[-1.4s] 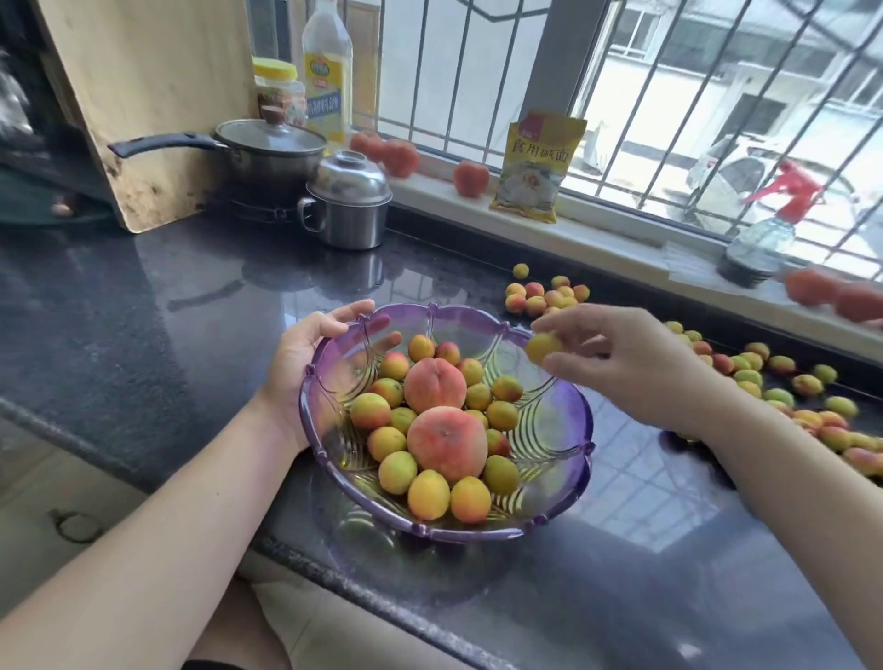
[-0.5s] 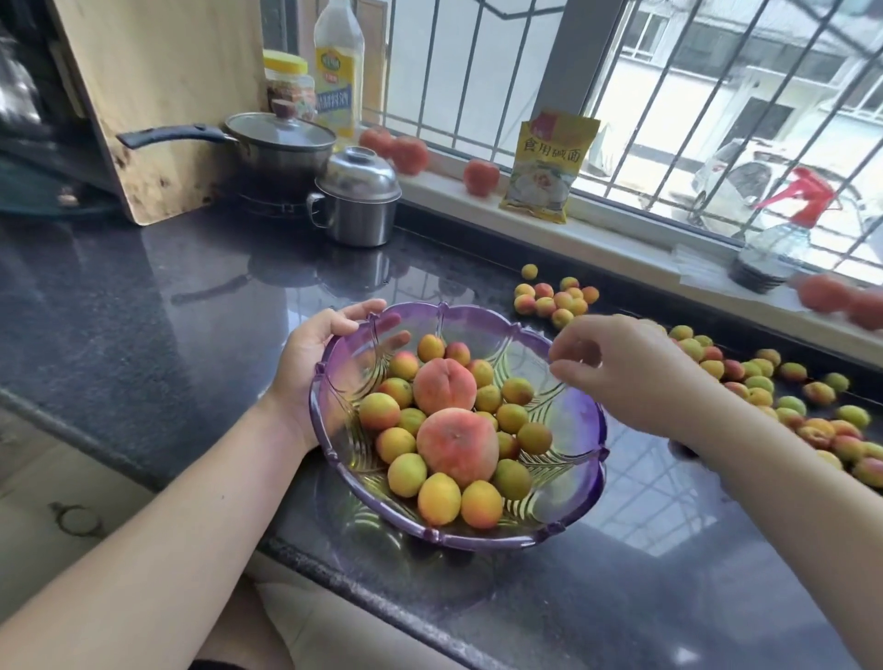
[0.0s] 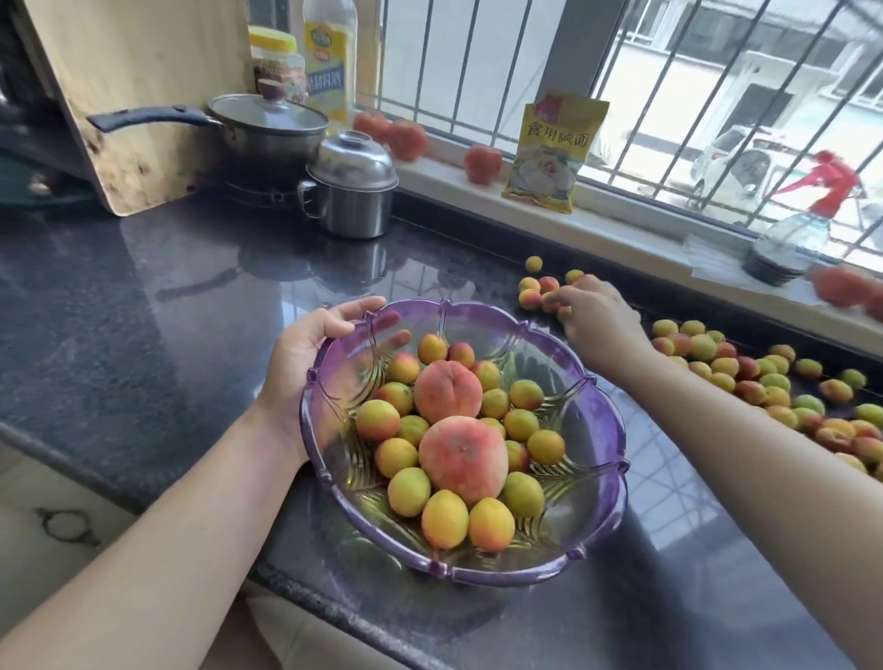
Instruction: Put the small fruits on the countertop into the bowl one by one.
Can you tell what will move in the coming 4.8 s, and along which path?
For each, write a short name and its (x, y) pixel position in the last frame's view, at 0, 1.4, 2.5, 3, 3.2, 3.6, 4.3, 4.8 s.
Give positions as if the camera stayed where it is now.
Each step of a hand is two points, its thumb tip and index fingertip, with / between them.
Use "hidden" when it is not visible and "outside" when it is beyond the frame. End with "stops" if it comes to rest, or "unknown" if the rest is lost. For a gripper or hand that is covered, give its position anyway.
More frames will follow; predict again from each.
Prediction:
small yellow-orange apricot: hidden hidden hidden (635, 344) (635, 344) (637, 334) (642, 312) (508, 321)
right hand: (565, 313)/(548, 307) (571, 402)/(533, 388) (542, 399)/(543, 393) (662, 353)/(642, 347) (641, 373)/(639, 361) (605, 343)/(613, 335) (608, 308)/(623, 295) (491, 321)/(496, 300)

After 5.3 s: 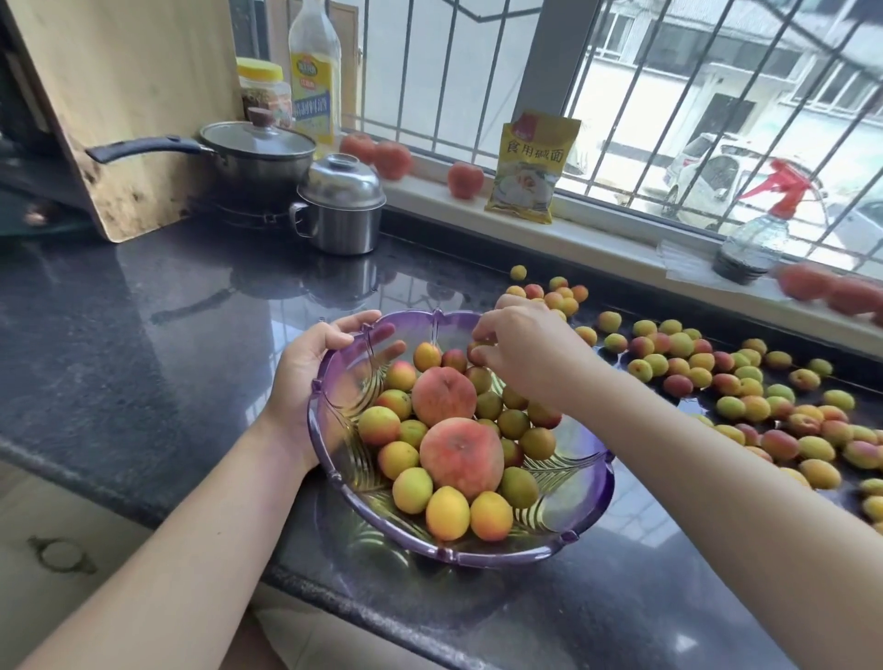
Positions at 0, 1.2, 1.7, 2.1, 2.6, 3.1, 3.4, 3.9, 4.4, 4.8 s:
purple glass bowl: (459, 438) (463, 436) (463, 436) (462, 433) (463, 437) (458, 439) (459, 441) (456, 435) (498, 425) (506, 427)
small red apricot: hidden hidden (527, 332) (502, 371) (504, 358) stops
yellow blushed apricot: (516, 295) (516, 295) (516, 295) (516, 295) (516, 295) (516, 295) (510, 292) (542, 266) (608, 363) (569, 400)
left hand: (356, 342)/(382, 322) (348, 362)/(349, 327) (334, 331)/(335, 331) (345, 346)/(371, 338) (351, 355)/(379, 335) (338, 358)/(369, 327) (337, 353)/(367, 329) (339, 352)/(373, 342) (359, 415)/(372, 388) (359, 413)/(375, 386)
right hand: (474, 340)/(471, 336) (501, 257)/(504, 262) (523, 340)/(513, 326) (502, 369)/(501, 362) (556, 327)/(524, 324) (566, 297)/(546, 292) (521, 309)/(511, 299) (531, 279)/(523, 251) (591, 370)/(572, 348) (568, 400)/(558, 389)

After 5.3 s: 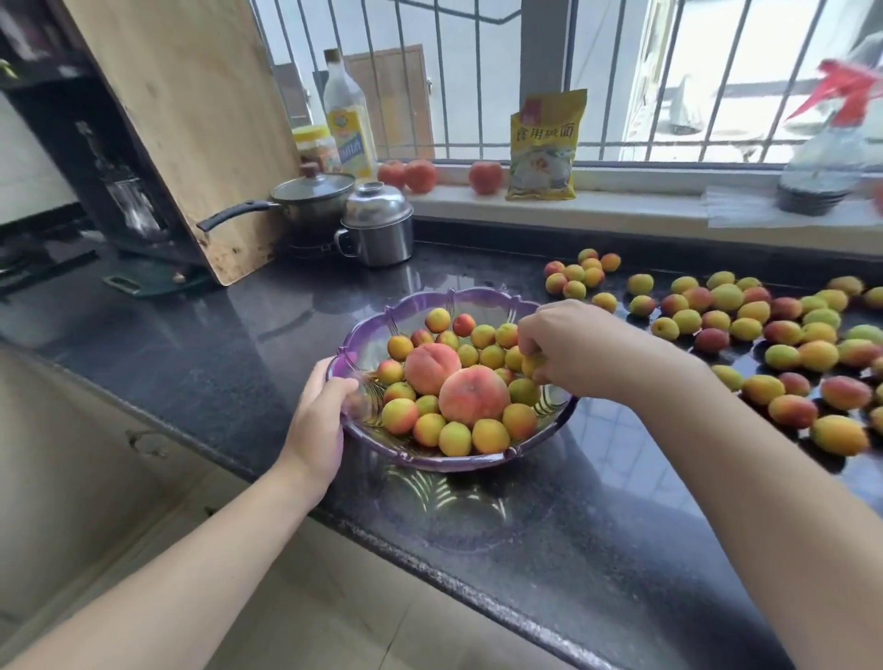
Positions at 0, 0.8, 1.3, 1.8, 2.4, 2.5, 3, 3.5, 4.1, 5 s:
yellow blushed apricot: (531, 365) (508, 348) stops
golden yellow apricot: (603, 303) (603, 303) (592, 304) (535, 273) (533, 376) (533, 384) (530, 392) (522, 372) stops
yellow-green apricot: (574, 290) (574, 290) (574, 290) (574, 290) (574, 290) (574, 290) (574, 290) (574, 290) (567, 287) (553, 264)
left hand: (353, 379)/(369, 361) (348, 355)/(371, 352) (346, 358)/(369, 353) (347, 360)/(371, 353) (346, 358)/(371, 352) (346, 358)/(372, 352) (345, 358)/(372, 351) (346, 359)/(371, 349) (350, 363)/(371, 334) (351, 370)/(355, 318)
right hand: (545, 361)/(533, 358) (639, 264)/(613, 263) (604, 314)/(601, 298) (542, 286)/(516, 266) (552, 382)/(522, 365) (550, 388)/(522, 370) (552, 378)/(526, 376) (605, 279)/(592, 287) (564, 283)/(585, 277) (548, 270)/(545, 254)

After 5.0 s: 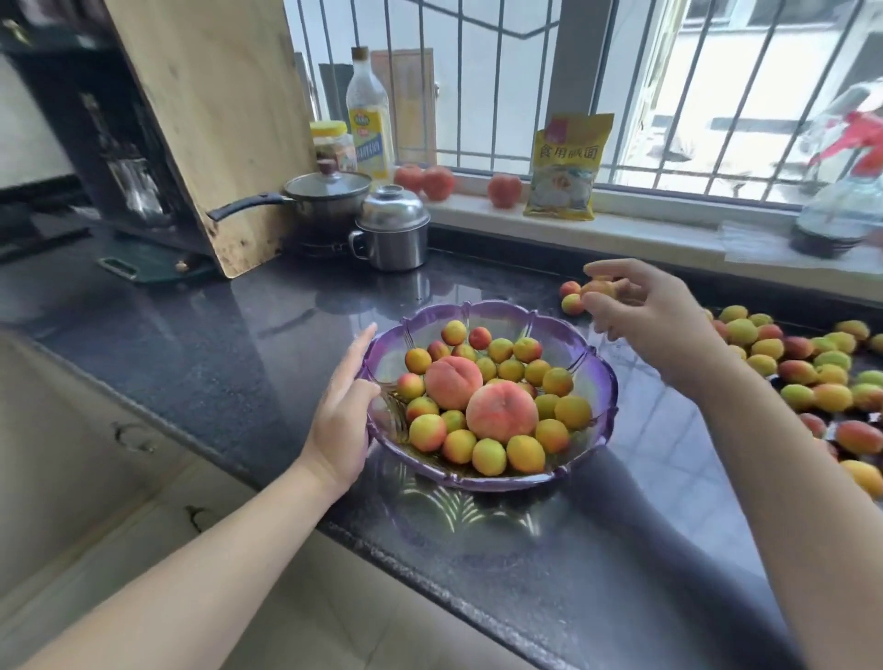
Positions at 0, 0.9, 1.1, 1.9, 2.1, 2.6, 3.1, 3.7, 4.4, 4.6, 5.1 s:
purple glass bowl: (487, 397) (494, 401) (495, 400) (514, 399) (513, 398) (508, 392) (506, 393) (505, 394) (537, 384) stops
yellow-green apricot: (597, 292) hidden hidden (609, 435) stops
small green apricot: (693, 355) (693, 355) (693, 355) (675, 356) (671, 357) (606, 336) (588, 421) (577, 437) (629, 416) stops
oval green apricot: (742, 415) (742, 415) (742, 415) (742, 415) (742, 415) (742, 415) (742, 415) (742, 415) (742, 415) (735, 414) (754, 387)
left hand: (375, 382)/(379, 327) (367, 379)/(393, 365) (366, 382)/(380, 350) (387, 373)/(390, 340) (387, 363)/(423, 374) (401, 397)/(392, 329) (385, 371)/(384, 330) (397, 370)/(387, 330) (444, 393)/(436, 347) (445, 392)/(445, 351) (446, 394)/(445, 354)
right hand: (583, 295)/(581, 279) (465, 472)/(477, 459) (458, 473)/(474, 455) (683, 362)/(686, 349) (681, 365)/(678, 351) (609, 339)/(574, 326) (583, 431)/(579, 406) (571, 445)/(581, 431) (751, 402)/(760, 387) (741, 411)/(740, 401) (740, 395)/(736, 361)

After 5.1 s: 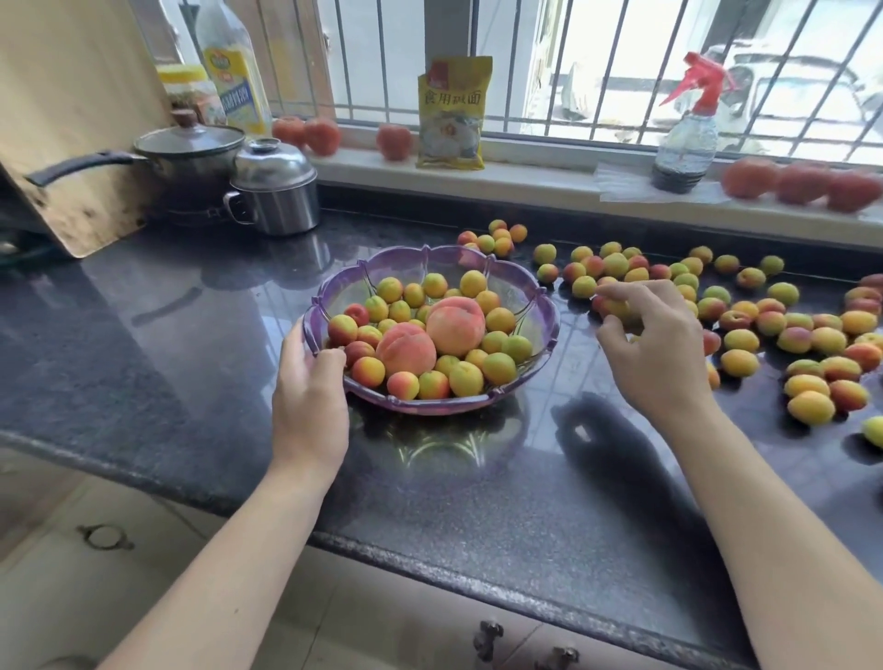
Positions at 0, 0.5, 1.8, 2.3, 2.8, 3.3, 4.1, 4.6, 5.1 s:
oval green apricot: (617, 307) (518, 295) (499, 313) stops
orange-yellow apricot: hidden hidden (691, 376) (699, 371) (603, 304) (418, 365) (432, 384) (511, 375) (511, 375)
oval orange apricot: hidden hidden hidden hidden hidden hidden (717, 361) (687, 346) (663, 334)
left hand: (334, 350)/(332, 310) (333, 346)/(324, 310) (330, 347)/(330, 312) (331, 343)/(329, 311) (330, 344)/(327, 311) (327, 344)/(324, 311) (329, 346)/(321, 312) (330, 347)/(319, 310) (333, 339)/(290, 289)
right hand: (607, 316)/(603, 286) (526, 303)/(506, 278) (705, 325)/(704, 336) (675, 374)/(688, 358) (592, 301)/(594, 283) (423, 356)/(409, 357) (424, 356)/(443, 356) (662, 336)/(689, 334) (649, 330)/(664, 303)

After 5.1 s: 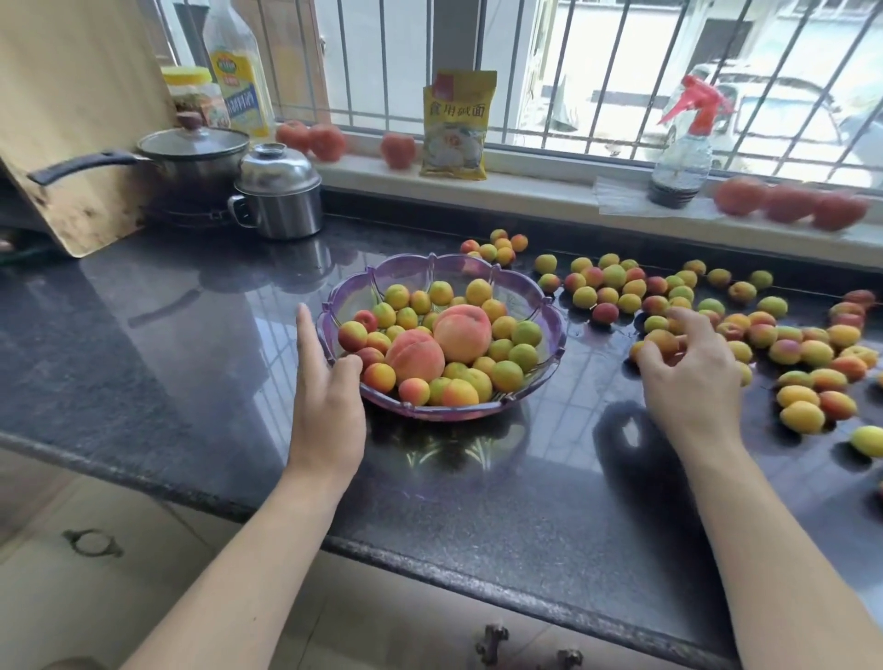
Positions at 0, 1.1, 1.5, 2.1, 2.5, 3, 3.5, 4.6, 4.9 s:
purple glass bowl: (441, 337) (450, 347) (457, 347) (457, 347) (458, 347) (460, 348) (450, 349) (488, 344) (487, 343)
oval orange apricot: (668, 345) (538, 378) (551, 359) stops
red-yellow apricot: (640, 352) (640, 352) (640, 352) (642, 352) (630, 337) (592, 309) (539, 385) (571, 375) (571, 375)
left hand: (346, 345)/(303, 294) (328, 347)/(330, 329) (343, 348)/(327, 294) (348, 348)/(324, 296) (361, 357)/(331, 303) (364, 359)/(343, 304) (353, 352)/(340, 306) (375, 340)/(366, 316) (379, 341)/(366, 313)
right hand: (651, 340)/(666, 314) (533, 366)/(521, 362) (711, 317)/(692, 306) (634, 350)/(647, 337) (635, 333)/(635, 312) (593, 309)/(589, 284) (540, 376)/(515, 372) (691, 346)/(692, 334) (656, 345)/(671, 341)

